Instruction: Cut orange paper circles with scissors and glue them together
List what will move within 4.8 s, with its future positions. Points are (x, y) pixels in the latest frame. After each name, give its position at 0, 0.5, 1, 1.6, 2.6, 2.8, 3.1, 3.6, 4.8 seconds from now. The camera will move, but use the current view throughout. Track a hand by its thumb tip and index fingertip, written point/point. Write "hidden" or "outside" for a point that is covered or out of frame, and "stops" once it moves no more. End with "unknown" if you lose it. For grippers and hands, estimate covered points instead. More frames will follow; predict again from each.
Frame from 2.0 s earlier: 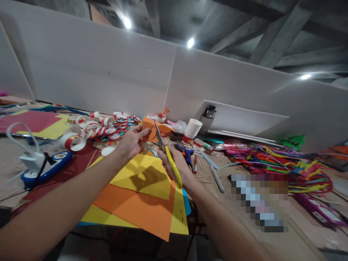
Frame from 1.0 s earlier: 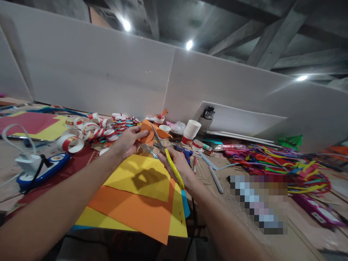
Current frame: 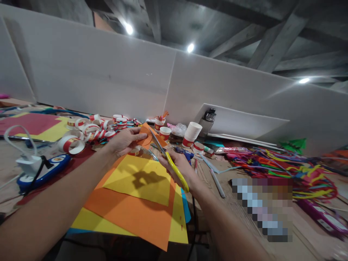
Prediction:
yellow and red scissors: (166, 154) (165, 154) (165, 155) (166, 158) (165, 139) (163, 138) (168, 129) (174, 128) (165, 149)
orange paper strip: (151, 138) (148, 140) (145, 141) (140, 142) (155, 153) (155, 152) (155, 144) (155, 141) (148, 128)
orange paper circles: (145, 136) (143, 137) (141, 138) (138, 138) (146, 138) (148, 139) (150, 139) (146, 136) (140, 127)
left hand: (149, 136)/(151, 131) (146, 137)/(147, 134) (146, 140)/(148, 136) (144, 141)/(146, 137) (152, 147)/(154, 142) (155, 149)/(158, 141) (157, 141)/(156, 136) (153, 137)/(151, 136) (145, 122)/(143, 121)
right hand: (157, 160)/(165, 165) (157, 161)/(164, 167) (159, 162)/(165, 168) (161, 167)/(167, 168) (157, 146)/(160, 133) (156, 146)/(158, 133) (157, 138)/(161, 127) (162, 131)/(164, 124) (153, 151)/(162, 159)

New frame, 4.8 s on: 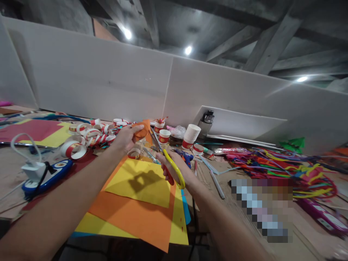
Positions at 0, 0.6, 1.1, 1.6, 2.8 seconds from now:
orange paper strip: (147, 131) (146, 130) (146, 129) (146, 128) (162, 135)
orange paper circles: (140, 131) (138, 131) (139, 132) (138, 131) (145, 138)
left hand: (144, 126)/(142, 125) (145, 127)/(142, 127) (146, 129)/(144, 126) (145, 128)/(143, 125) (150, 133)/(150, 131)

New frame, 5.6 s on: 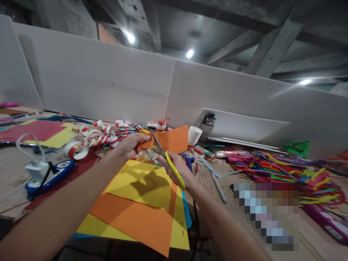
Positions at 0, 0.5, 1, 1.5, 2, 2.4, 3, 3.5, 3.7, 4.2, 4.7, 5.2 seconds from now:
yellow and red scissors: hidden (163, 154) (171, 149) (170, 148) (175, 147) (169, 150) (165, 154) (164, 153) (164, 154) (164, 154) (164, 155) (167, 153)
orange paper strip: (173, 140) (171, 141) (155, 157) stops
orange paper circles: (145, 141) (143, 142) (147, 147) (156, 153) (158, 153) (149, 143) stops
left hand: (151, 139)/(153, 137) (148, 140)/(148, 138) (153, 146)/(153, 146) (159, 159)/(158, 158) (165, 153)/(164, 152) (154, 140)/(154, 139) (153, 138)/(151, 136) (154, 138)/(151, 136) (153, 138)/(152, 136) (153, 138)/(152, 137) (153, 139)/(150, 138) (153, 140)/(152, 140)

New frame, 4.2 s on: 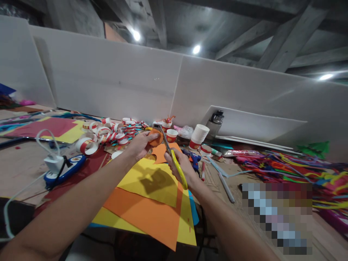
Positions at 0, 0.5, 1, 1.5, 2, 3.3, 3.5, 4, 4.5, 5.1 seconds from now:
yellow and red scissors: (171, 152) (171, 152) (174, 151) (179, 146) (180, 147) (170, 152) (168, 153) (165, 153) stops
orange paper circles: (155, 138) (154, 138) (154, 139) (161, 149) (162, 151) (153, 138) (152, 136) stops
left hand: (159, 135)/(158, 134) (160, 136)/(157, 135) (160, 138)/(159, 137) (167, 149)/(165, 150) (169, 151)/(168, 151) (159, 134)/(155, 133) (157, 132)/(152, 132) stops
right hand: (163, 156)/(166, 160) (163, 156)/(168, 161) (165, 152)/(170, 156) (167, 153)/(171, 145) (167, 154)/(171, 146) (163, 157)/(164, 159) (161, 157)/(163, 159) (156, 156)/(159, 158) stops

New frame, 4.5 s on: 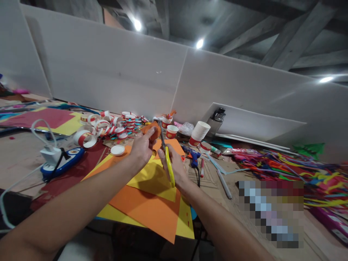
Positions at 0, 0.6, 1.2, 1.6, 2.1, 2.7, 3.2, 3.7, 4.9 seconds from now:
left hand: (157, 126)/(152, 129) (157, 126)/(153, 128) (164, 129)/(156, 130) (164, 129)/(157, 130) (162, 129)/(156, 129) (163, 130)/(157, 130) (162, 132)/(159, 130) (161, 133)/(160, 131) (157, 136)/(157, 132)
right hand: (156, 150)/(160, 155) (157, 151)/(160, 155) (161, 151)/(162, 152) (161, 151)/(162, 151) (160, 150)/(161, 149) (161, 151)/(163, 154) (163, 152)/(166, 154) (164, 153)/(167, 155) (161, 156)/(168, 161)

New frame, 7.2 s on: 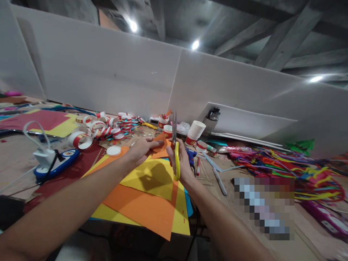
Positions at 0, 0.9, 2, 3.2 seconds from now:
orange paper circles: (158, 143) (150, 132) (149, 132) (150, 135)
left hand: (165, 143)/(162, 142) (154, 129)/(149, 130) (154, 129)/(149, 129) (155, 135)/(155, 133)

